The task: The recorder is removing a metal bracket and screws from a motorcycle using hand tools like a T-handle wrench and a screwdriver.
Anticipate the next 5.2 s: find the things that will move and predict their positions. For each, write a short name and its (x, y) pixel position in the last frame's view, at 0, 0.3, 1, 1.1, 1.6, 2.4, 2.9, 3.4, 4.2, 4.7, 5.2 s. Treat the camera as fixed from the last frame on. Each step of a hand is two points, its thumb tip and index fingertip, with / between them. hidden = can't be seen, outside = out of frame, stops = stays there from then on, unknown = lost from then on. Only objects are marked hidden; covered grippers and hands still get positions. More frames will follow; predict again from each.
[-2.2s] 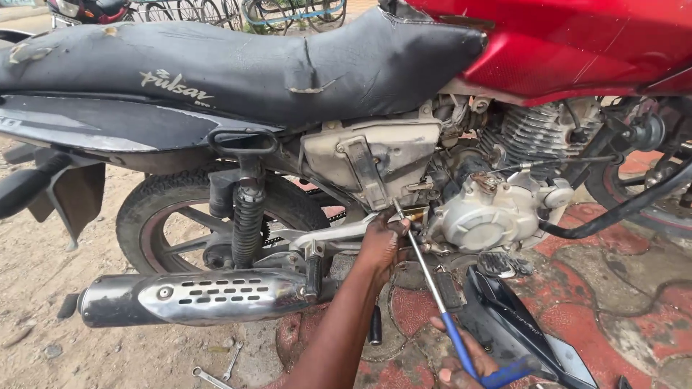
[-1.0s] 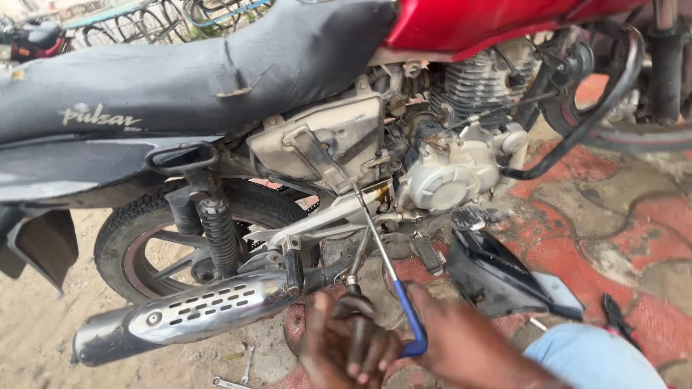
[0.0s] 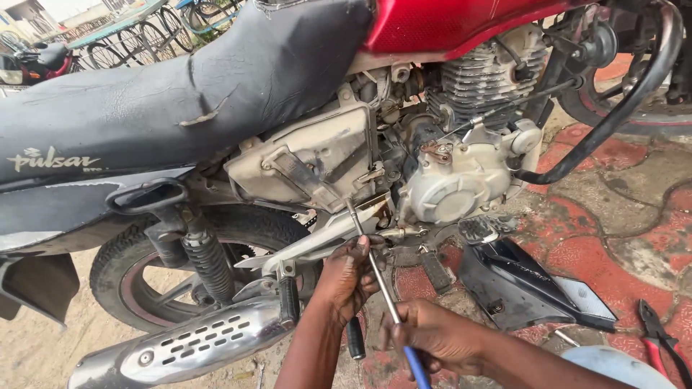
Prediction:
blue T-handle wrench: (397, 322) (392, 325) (380, 331) (386, 328) (370, 328) (337, 316) (269, 341) (317, 312) (278, 318) (281, 319) (270, 332)
left hand: (366, 236)/(377, 243) (360, 232)/(378, 239) (355, 227)/(367, 238) (355, 226)/(366, 236) (337, 231)/(346, 225) (333, 252)/(311, 226) outside/(173, 360) outside (306, 348)/(257, 307) unknown
right hand: (396, 327)/(387, 339) (403, 340)/(393, 342) (391, 345)/(368, 338) (400, 339)/(375, 331) (377, 340)/(353, 344) (347, 320)/(321, 311) (269, 322)/(263, 324) (289, 321)/(293, 324) (288, 282)/(279, 279) (265, 322)/(260, 312) (255, 331)/(255, 330)

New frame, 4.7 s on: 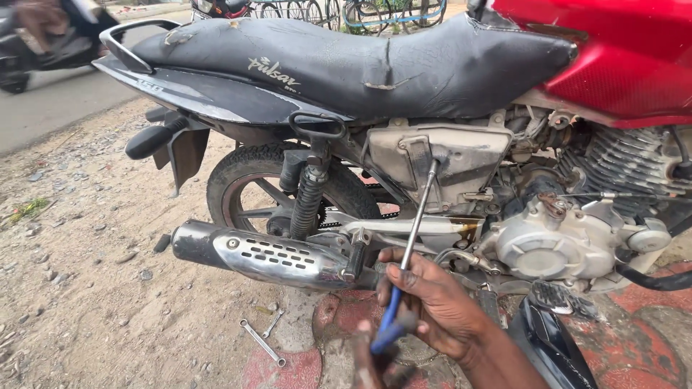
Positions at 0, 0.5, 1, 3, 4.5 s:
blue T-handle wrench: (403, 272) (392, 276) (383, 284) (357, 267) (367, 250)
right hand: (395, 266)/(383, 259) (385, 268)/(376, 269) (371, 274)/(368, 273) (355, 259)/(347, 261) (371, 268)/(346, 264)

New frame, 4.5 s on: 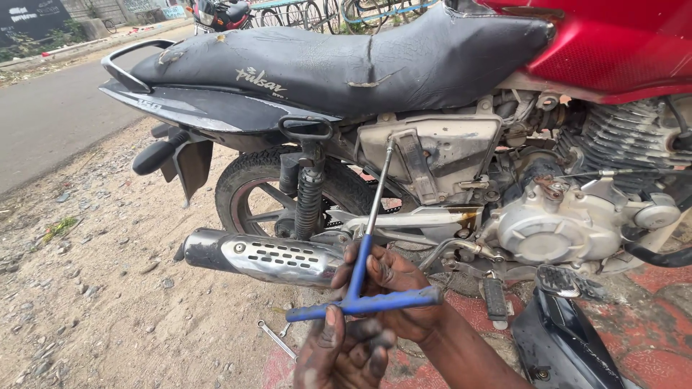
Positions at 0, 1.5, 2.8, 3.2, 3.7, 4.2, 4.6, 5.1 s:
blue T-handle wrench: (367, 240) (372, 250) (362, 261) (367, 250) (358, 259) (338, 249) stops
left hand: (323, 318)/(345, 308) (200, 274)/(212, 278) (387, 142)/(387, 163) (396, 160)/(385, 166) (392, 157)/(385, 167) (383, 178)/(369, 188) (375, 185)/(372, 198) (372, 181)/(370, 195)
right hand: (368, 256)/(344, 254) (372, 242)/(361, 255) (363, 266)/(349, 265) (357, 242)/(350, 247) (353, 245)/(345, 251) (337, 264)/(329, 263) (329, 250)/(318, 260) (340, 259)/(329, 262)

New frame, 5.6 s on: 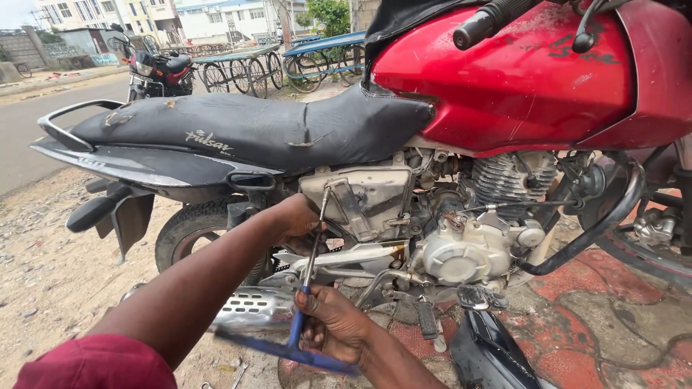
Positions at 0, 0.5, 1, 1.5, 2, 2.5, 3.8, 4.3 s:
blue T-handle wrench: (304, 292) (313, 294) (313, 300) (332, 313) (367, 311) (375, 300) (401, 338) (520, 309)
left hand: (325, 225)/(325, 230) (329, 222)/(328, 221) (332, 215)/(330, 208) (335, 198)/(328, 204) (332, 192)/(320, 201) (331, 197)/(321, 202) (362, 301)/(361, 298) outside
right hand: (301, 294)/(292, 303) (310, 285)/(297, 296) (311, 300)/(304, 305) (331, 313)/(320, 318) (365, 315)/(356, 318) (372, 295)/(367, 298) (397, 338)/(391, 339) (511, 305)/(504, 307)

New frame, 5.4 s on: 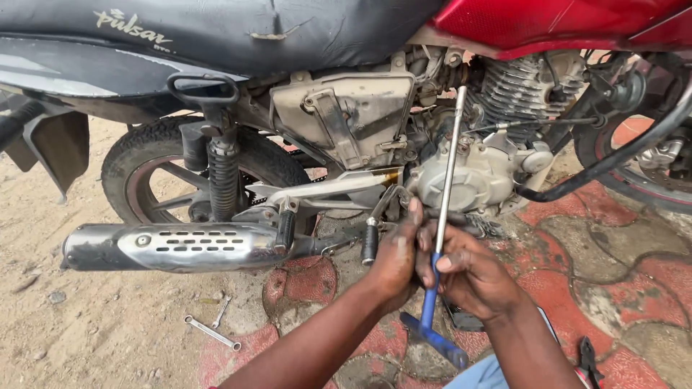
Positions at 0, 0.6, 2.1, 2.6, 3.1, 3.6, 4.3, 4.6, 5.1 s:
blue T-handle wrench: (437, 251) (435, 264) (365, 271) (378, 262) (359, 269) (361, 262) (367, 265) (369, 265) (364, 258)
left hand: (410, 203)/(440, 232) (366, 208)/(361, 208) (350, 190)/(358, 193) (359, 187)/(364, 194) (350, 187)/(353, 192) (344, 183)/(354, 188) (350, 184)/(359, 189) (352, 182)/(362, 189) (354, 175)/(365, 186)
right hand: (440, 263)/(422, 244) (435, 285)/(417, 268) (362, 291)/(344, 267) (375, 280)/(352, 260) (341, 277)/(338, 268) (353, 272)/(352, 274) (347, 265)/(345, 278) (359, 270)/(358, 274) (363, 270)/(354, 273)

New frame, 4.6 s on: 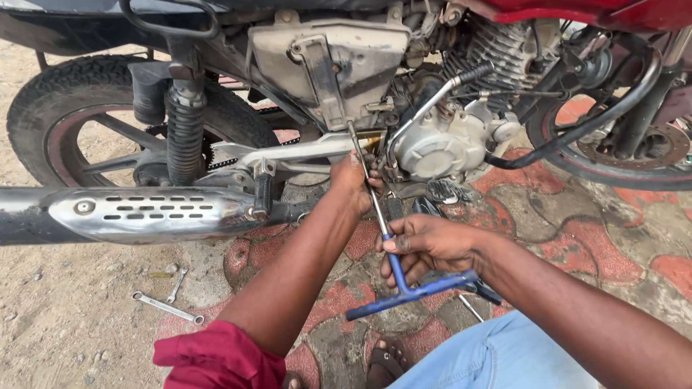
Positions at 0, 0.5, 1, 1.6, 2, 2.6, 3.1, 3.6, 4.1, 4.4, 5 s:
blue T-handle wrench: (386, 236) (380, 229) (391, 226) (392, 234) (386, 235) (385, 238) (390, 247) (390, 244) (385, 249) (395, 262) (438, 286)
left hand: (357, 148)/(370, 155) (361, 139)/(373, 152) (358, 144)/(371, 154) (356, 145)/(370, 156) (359, 144)/(371, 156) (354, 143)/(370, 152) (360, 146)/(371, 156) (356, 138)/(367, 148) (352, 135)/(367, 142) (348, 132)/(358, 136) (336, 131)/(350, 136)
right hand: (388, 241)/(381, 245) (391, 241)/(377, 245) (395, 234)/(384, 242) (390, 243)/(389, 250) (387, 245)/(384, 253) (391, 245)/(371, 250) (387, 253)/(381, 261) (377, 255)/(376, 262) (372, 256)/(368, 257) (384, 280)/(386, 277) (432, 301)/(424, 299)

